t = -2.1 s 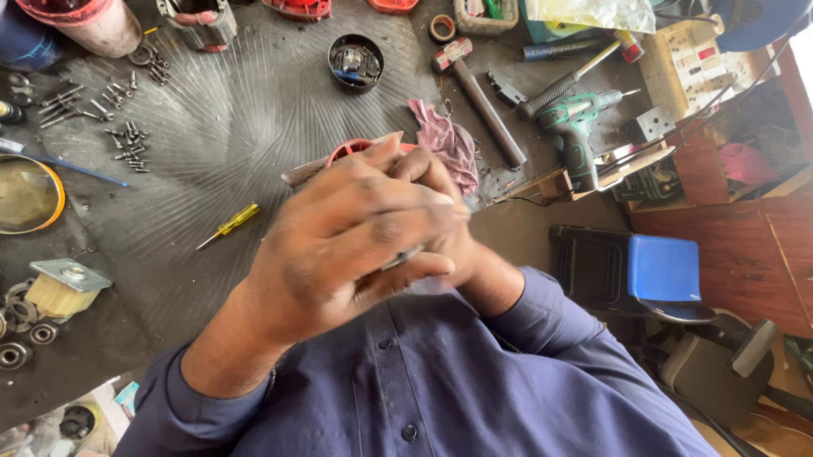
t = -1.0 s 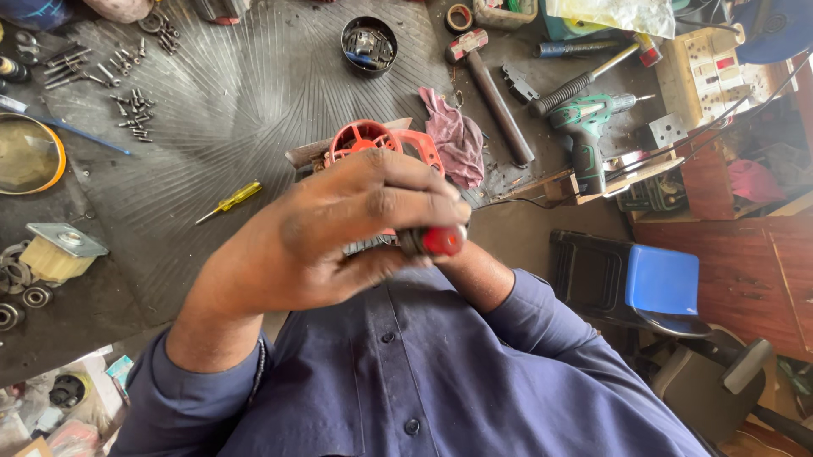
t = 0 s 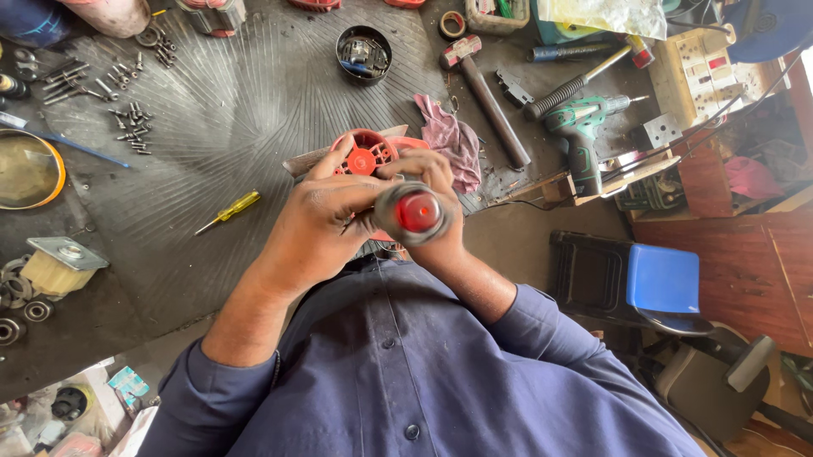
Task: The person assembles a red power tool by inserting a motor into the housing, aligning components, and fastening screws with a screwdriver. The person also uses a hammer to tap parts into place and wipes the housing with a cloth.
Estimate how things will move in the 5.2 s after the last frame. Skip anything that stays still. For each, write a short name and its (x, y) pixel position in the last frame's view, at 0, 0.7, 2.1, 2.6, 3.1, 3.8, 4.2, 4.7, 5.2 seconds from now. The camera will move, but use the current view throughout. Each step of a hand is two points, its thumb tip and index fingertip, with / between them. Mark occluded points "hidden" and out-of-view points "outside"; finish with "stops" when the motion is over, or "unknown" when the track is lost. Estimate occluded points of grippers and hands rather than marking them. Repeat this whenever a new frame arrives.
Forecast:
long red-handled screwdriver wrapped in striped cloth: (414, 212) (408, 195) (352, 210) (394, 211) (388, 213) (410, 188) (415, 184) (381, 198) (328, 208)
left hand: (388, 216)/(402, 189) (387, 211)/(396, 192) (388, 223)/(380, 188) (383, 215)/(376, 191) (388, 233)/(387, 187) (394, 205)/(388, 186) (398, 213)/(396, 188) (399, 209)/(402, 171) (426, 212)/(395, 152)
right hand: (376, 204)/(384, 187) (372, 202)/(380, 164) (360, 222)/(361, 197) (365, 215)/(369, 180) (365, 218)/(370, 186) (371, 202)/(380, 166) (375, 205)/(371, 180) (367, 223)/(375, 196) (394, 205)/(410, 188)

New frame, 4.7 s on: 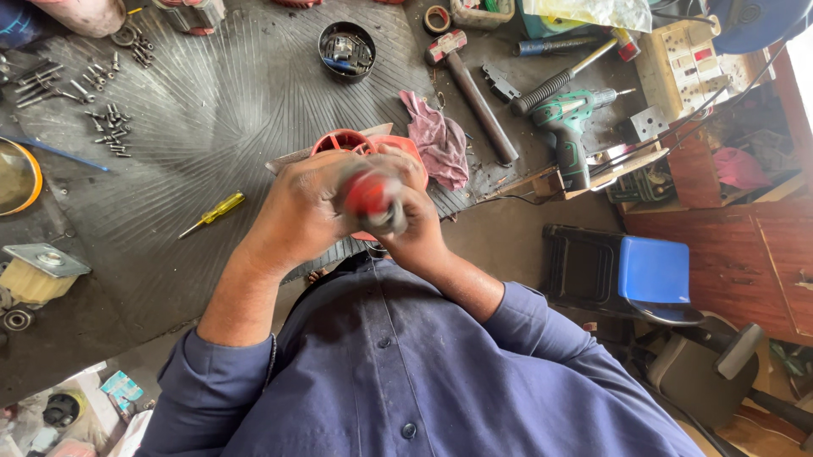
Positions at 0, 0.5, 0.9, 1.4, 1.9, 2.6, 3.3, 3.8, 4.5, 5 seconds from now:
long red-handled screwdriver wrapped in striped cloth: (368, 197) (313, 209) (379, 266) (393, 175) (381, 181) (358, 208) (175, 175) (276, 173) (251, 176) (255, 172)
left hand: (385, 208)/(387, 170) (413, 210)/(380, 151) (384, 249)/(394, 228) (372, 204)/(372, 196) (366, 200)/(361, 197) (358, 215)/(364, 199) (295, 129)/(283, 125) (341, 141)/(343, 151) (330, 142)/(317, 139) (330, 133)/(325, 142)
right hand: (356, 222)/(362, 194) (383, 203)/(399, 186) (371, 222)/(375, 197) (366, 215)/(368, 186) (356, 216)/(365, 191) (368, 222)/(378, 200) (381, 78)/(388, 66) (354, 99)/(351, 85) (360, 149)/(355, 139) (358, 150)/(351, 141)

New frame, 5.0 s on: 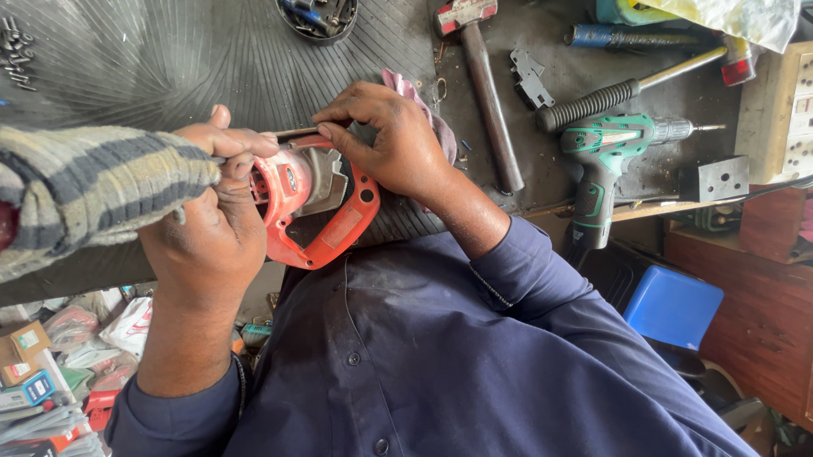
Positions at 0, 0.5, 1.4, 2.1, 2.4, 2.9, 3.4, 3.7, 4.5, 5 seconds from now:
red power tool housing with loop handle: (302, 197) (302, 197) (302, 197) (302, 197) (302, 197) (302, 197) (302, 197) (302, 197) (278, 214) (270, 214)
long red-handled screwdriver wrapped in striped cloth: (114, 185) (107, 173) (109, 121) (49, 166) outside hidden (147, 241) (34, 197) outside (126, 135)
left hand: (242, 138)/(242, 144) (240, 131)/(237, 123) (255, 123)/(267, 121) (260, 134)/(260, 123) (275, 146)/(306, 134) (86, 206)/(121, 253) (274, 146)/(281, 148) (255, 161)/(257, 163) (200, 125)/(211, 123) (143, 184)/(140, 183)
right hand: (325, 132)/(319, 118) (325, 131)/(320, 118) (148, 39)/(154, 36) outside (158, 181)/(109, 212) (93, 223)/(78, 227) (143, 239)/(192, 277) (237, 58)/outside (320, 201)/(323, 171) (485, 117)/(506, 87)

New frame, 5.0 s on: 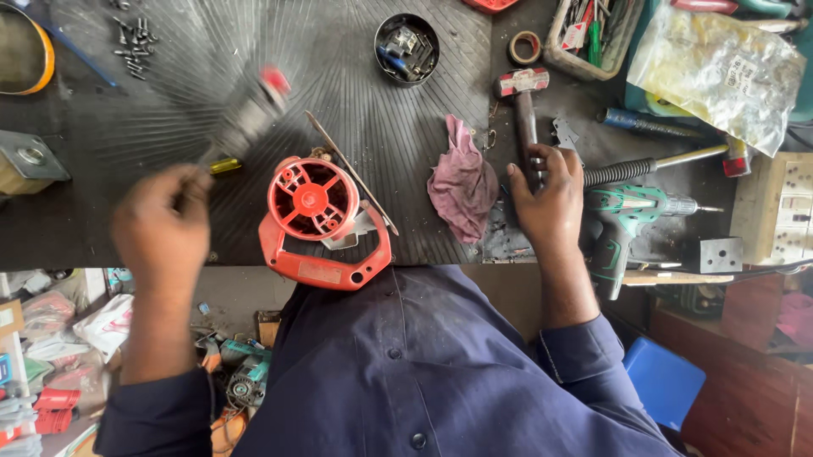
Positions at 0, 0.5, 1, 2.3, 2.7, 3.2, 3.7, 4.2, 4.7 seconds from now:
long red-handled screwdriver wrapped in striped cloth: (241, 124) (285, 142) (285, 142) (285, 142) (285, 142) (285, 142) (275, 142) (268, 139) (281, 142)
small yellow screwdriver: (221, 168) (216, 166) (175, 202) (384, 161) (510, 106) (595, 70) (570, 113) stops
hammer with red and steel head: (527, 133) (522, 137) (514, 141) (493, 141) (465, 156) (468, 155) (468, 158) (500, 173) (415, 251)
left hand: (199, 176)/(196, 174) (206, 175)/(204, 159) (188, 192)/(163, 184) (361, 176)/(339, 91) (358, 199)/(351, 184) (213, 212)/(201, 199) (218, 200)/(211, 208) (219, 201)/(207, 192) (350, 225)/(336, 144)
right hand: (512, 170)/(535, 148) (513, 149)/(537, 133) (511, 142)/(494, 143) (492, 170)/(501, 142) (516, 142)/(526, 111) (492, 159)/(508, 135) (468, 168)/(488, 147) (483, 193)/(495, 170) (428, 276)/(436, 240)

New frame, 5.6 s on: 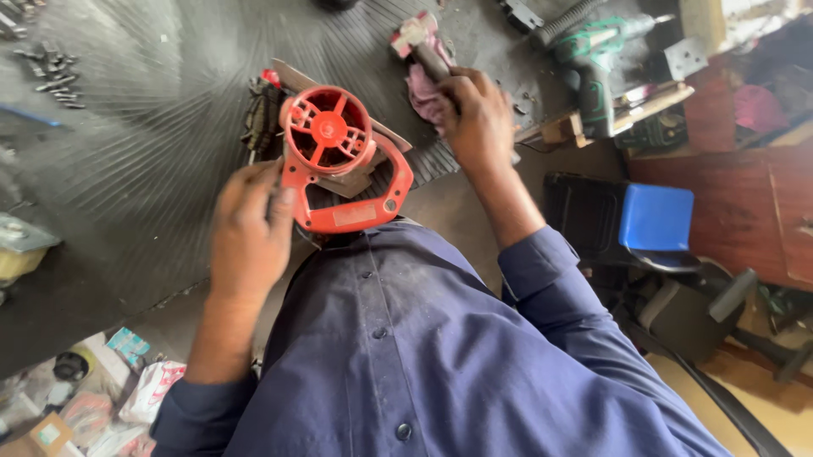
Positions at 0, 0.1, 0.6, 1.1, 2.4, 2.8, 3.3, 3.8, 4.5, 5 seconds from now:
hammer with red and steel head: (438, 70) (438, 74) (496, 55) stops
pink cloth rag: (428, 96) (428, 96) (466, 56) (532, 49) (476, 43) stops
thin blue-handled brush: (23, 113) (23, 113) (23, 113) (23, 113) (23, 113) (23, 113) (23, 113) (23, 113) (23, 113) outside
left hand: (290, 193)/(279, 165) (268, 196)/(252, 172) (229, 204)/(216, 185) (235, 180)/(185, 147) (321, 191)/(254, 144) (304, 196)/(234, 149) (301, 195)/(232, 151) (318, 183)/(251, 134) (78, 96)/(71, 119) (54, 97)/(9, 126)
right hand: (440, 101)/(444, 90) (429, 119)/(437, 100) (492, 56)/(499, 43) (534, 38)/(558, 15) (402, 205)/(400, 173) (448, 45)/(455, 32) (515, 2)/outside (453, 23)/(457, 17) (412, 120)/(409, 112) (451, 118)/(447, 108)

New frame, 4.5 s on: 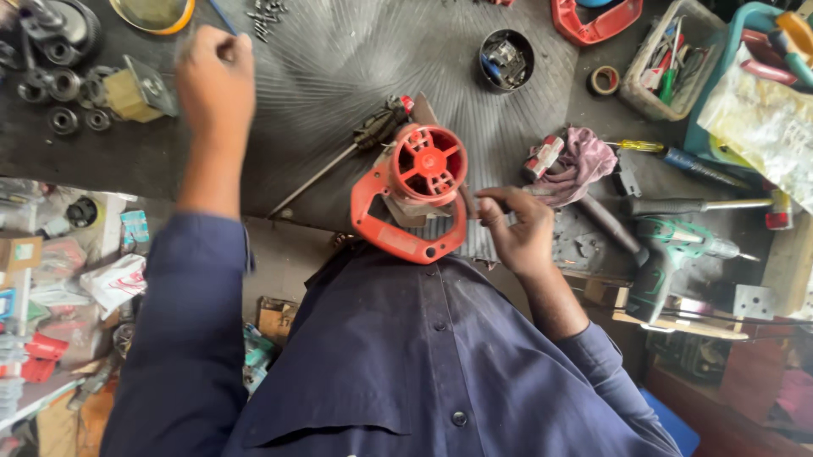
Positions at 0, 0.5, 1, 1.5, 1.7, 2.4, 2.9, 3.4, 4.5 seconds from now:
red power tool housing with loop handle: (417, 188) (417, 188) (417, 188) (417, 188) (406, 184) stops
thin blue-handled brush: (221, 15) outside (224, 9) (446, 219) (440, 221) (439, 198) (435, 191) (431, 205) (431, 203)
left hand: (260, 30)/(242, 41) (242, 21)/(198, 20) (230, 82)/(225, 92) (411, 218)/(407, 197) (427, 193)/(436, 134) (423, 192)/(429, 139) (431, 191)/(430, 138) (428, 195)/(425, 135) (429, 191)/(424, 138)
right hand: (482, 200)/(483, 194) (515, 219)/(516, 209) (466, 258)/(467, 243) (443, 264)/(445, 248) (433, 266)/(446, 238) (428, 247)/(436, 229) (415, 255)/(437, 214) (418, 262)/(437, 220) (426, 262)/(440, 213)

